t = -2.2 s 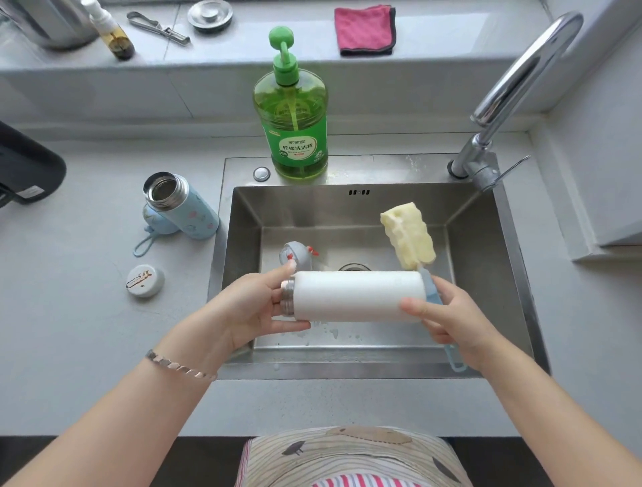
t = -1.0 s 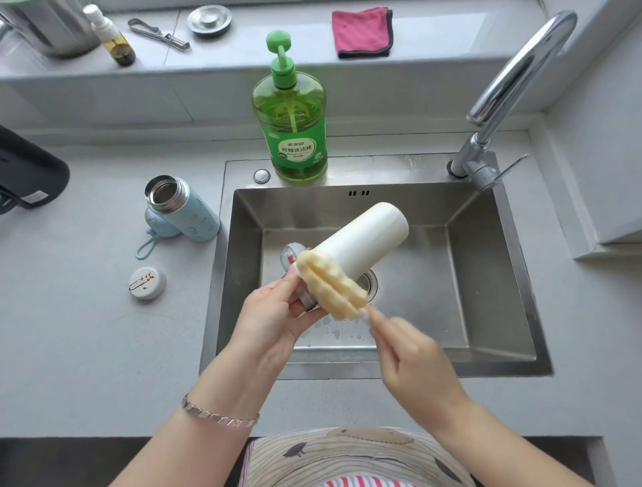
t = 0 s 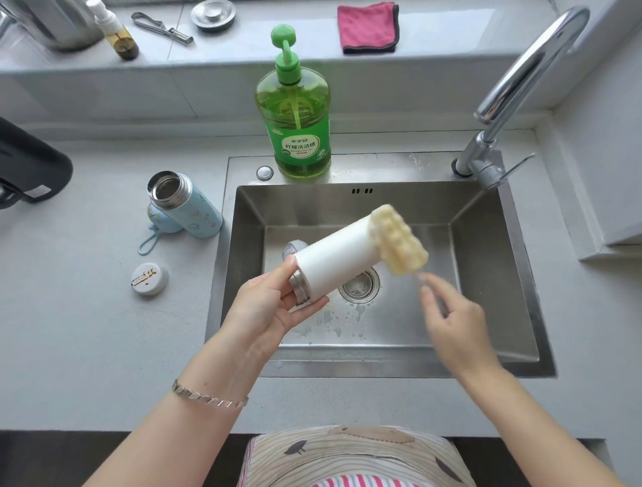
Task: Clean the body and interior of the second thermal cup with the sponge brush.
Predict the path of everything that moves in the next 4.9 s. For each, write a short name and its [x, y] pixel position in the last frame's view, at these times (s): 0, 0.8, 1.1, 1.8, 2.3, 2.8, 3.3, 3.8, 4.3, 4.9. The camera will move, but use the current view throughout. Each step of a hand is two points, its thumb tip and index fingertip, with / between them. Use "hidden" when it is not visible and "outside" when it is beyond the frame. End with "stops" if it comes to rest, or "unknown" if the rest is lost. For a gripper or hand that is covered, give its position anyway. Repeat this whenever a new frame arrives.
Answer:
white thermal cup: [341, 258] [369, 281] [357, 283] [340, 262] [337, 259] [338, 257] [347, 268] [352, 296] [330, 286] [325, 288]
yellow sponge brush with blue handle: [409, 260] [439, 241] [441, 237] [394, 258] [407, 248] [381, 274] [442, 237] [417, 251] [375, 243] [379, 272]
left hand: [299, 257]/[311, 266] [306, 283]/[326, 285] [304, 286]/[322, 291] [308, 271]/[320, 267] [295, 271]/[310, 269] [290, 272]/[309, 278] [289, 279]/[307, 284] [288, 287]/[296, 291] [348, 313]/[331, 262] [342, 315]/[324, 261]
right hand: [419, 281]/[412, 270] [419, 249]/[412, 273] [449, 255]/[429, 253] [404, 279]/[391, 269] [419, 273]/[407, 267] [396, 294]/[383, 284] [428, 260]/[423, 272] [382, 290]/[392, 287] [373, 271]/[375, 245] [390, 296]/[376, 287]

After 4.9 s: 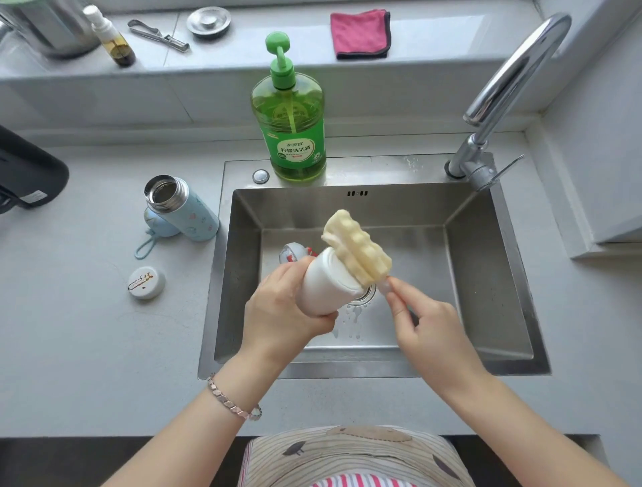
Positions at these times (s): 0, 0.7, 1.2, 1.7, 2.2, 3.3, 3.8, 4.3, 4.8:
white thermal cup: [321, 288] [323, 290] [328, 290] [310, 283] [322, 296] [317, 287] [323, 299] [304, 297] [284, 308]
yellow sponge brush with blue handle: [374, 271] [370, 279] [377, 274] [369, 293] [379, 280] [388, 275] [371, 281] [371, 287] [375, 293]
left hand: [338, 314]/[320, 261] [336, 315]/[319, 261] [339, 315]/[323, 261] [328, 309]/[309, 261] [332, 321]/[323, 267] [312, 258]/[309, 267] [347, 318]/[328, 271] [329, 311]/[306, 267] [307, 314]/[301, 264]
right hand: [385, 294]/[371, 286] [384, 306]/[366, 299] [390, 300]/[371, 294] [381, 319]/[363, 311] [391, 302]/[376, 305] [348, 321]/[363, 296] [395, 305]/[380, 281] [388, 302]/[371, 282] [394, 297]/[376, 283]

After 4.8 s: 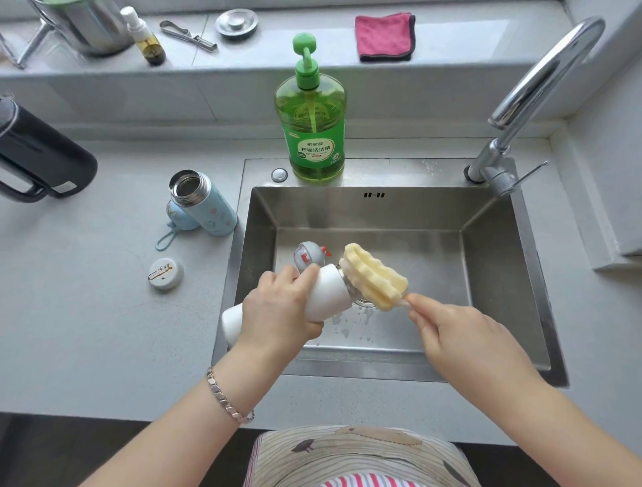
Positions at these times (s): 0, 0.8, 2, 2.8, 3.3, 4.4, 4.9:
white thermal cup: [299, 303] [321, 297] [317, 275] [313, 299] [310, 324] stops
yellow sponge brush with blue handle: [391, 292] [377, 272] [380, 306] [405, 295] [398, 312] [380, 305] [359, 314]
left hand: [322, 311]/[317, 261] [340, 325]/[325, 273] [340, 300]/[308, 264] [325, 331]/[320, 271] [317, 354]/[331, 295] [324, 352]/[328, 295] [330, 348]/[327, 292]
right hand: [411, 297]/[393, 283] [385, 274]/[371, 283] [390, 322]/[378, 326] [421, 309]/[401, 303] [408, 301]/[402, 311] [386, 298]/[386, 310] [423, 310]/[408, 321]

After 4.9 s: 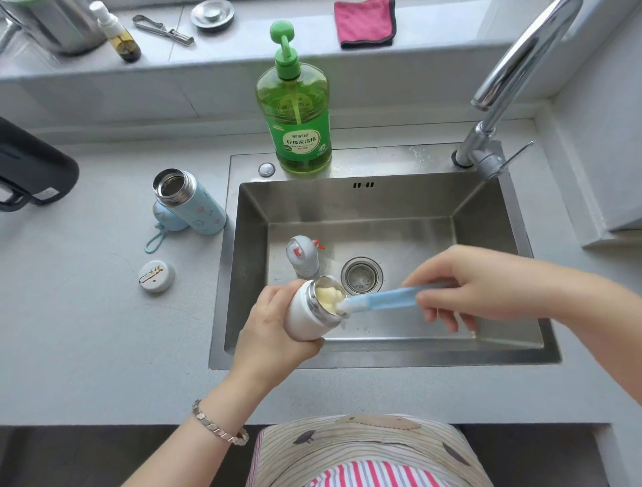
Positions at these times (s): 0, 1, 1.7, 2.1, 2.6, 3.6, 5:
white thermal cup: [306, 314] [334, 320] [330, 308] [337, 316] [323, 308] [330, 318] [319, 322]
yellow sponge brush with blue handle: [351, 304] [353, 309] [363, 288] [368, 300] [363, 296] [356, 314] [355, 323]
left hand: [325, 340]/[319, 285] [359, 349]/[357, 287] [352, 332]/[340, 274] [355, 346]/[347, 281] [343, 339]/[328, 275] [356, 336]/[339, 288] [343, 348]/[333, 296]
right hand: [414, 296]/[400, 308] [354, 297]/[353, 305] [399, 262]/[391, 271] [396, 274]/[391, 284] [406, 259]/[391, 274] [394, 277]/[362, 304] [395, 275]/[378, 303]

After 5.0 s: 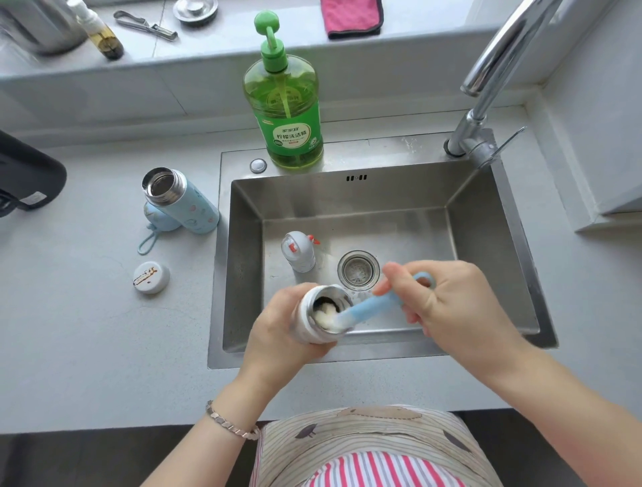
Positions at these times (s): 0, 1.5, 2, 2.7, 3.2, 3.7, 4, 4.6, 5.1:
white thermal cup: [316, 316] [308, 316] [305, 314] [318, 303] [315, 299] [312, 288] [260, 273] [276, 270] [259, 272]
yellow sponge brush with blue handle: [351, 315] [343, 298] [344, 318] [340, 295] [343, 296] [346, 285] [379, 242] [367, 257] [334, 241]
left hand: [341, 341]/[329, 290] [319, 344]/[315, 287] [312, 343]/[311, 287] [341, 322]/[328, 276] [332, 324]/[321, 272] [333, 313]/[315, 263] [278, 293]/[260, 263] [288, 283]/[279, 264] [270, 287]/[260, 259]
right hand: [389, 265]/[373, 295] [389, 271]/[376, 276] [376, 294]/[373, 304] [337, 273]/[350, 283] [349, 275]/[353, 283] [368, 268]/[369, 282] [442, 245]/[437, 260] [406, 270]/[399, 279] [376, 258]/[368, 266]

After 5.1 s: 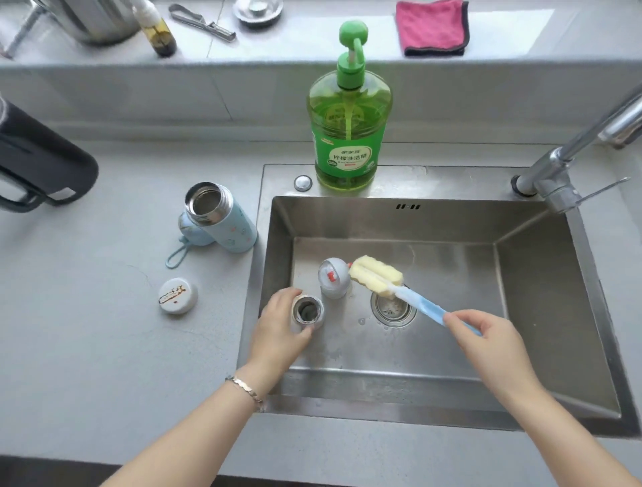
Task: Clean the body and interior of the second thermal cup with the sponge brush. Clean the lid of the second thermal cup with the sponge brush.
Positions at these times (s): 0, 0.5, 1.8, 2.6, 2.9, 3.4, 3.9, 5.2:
white thermal cup: [306, 313] [286, 327] hidden hidden hidden hidden hidden hidden
yellow sponge brush with blue handle: [394, 287] [333, 316] [443, 356] [411, 353] [401, 366] [462, 327] [433, 349] [457, 347]
round white cup lid: [177, 296] [178, 295] [377, 341] [362, 345] [367, 327] [362, 337] [370, 344] [381, 319]
left hand: [310, 325]/[301, 291] [197, 297]/[162, 289] [413, 367]/[388, 317] [414, 372]/[383, 321] [401, 363]/[376, 313] [394, 373]/[359, 309] [391, 359]/[375, 332] [389, 335]/[368, 317]
right hand: [446, 315]/[437, 324] [398, 340]/[388, 355] [502, 429]/[474, 394] [475, 417]/[446, 385] [473, 426]/[441, 392] [508, 385]/[482, 359] [466, 396]/[435, 371] [478, 391]/[458, 383]

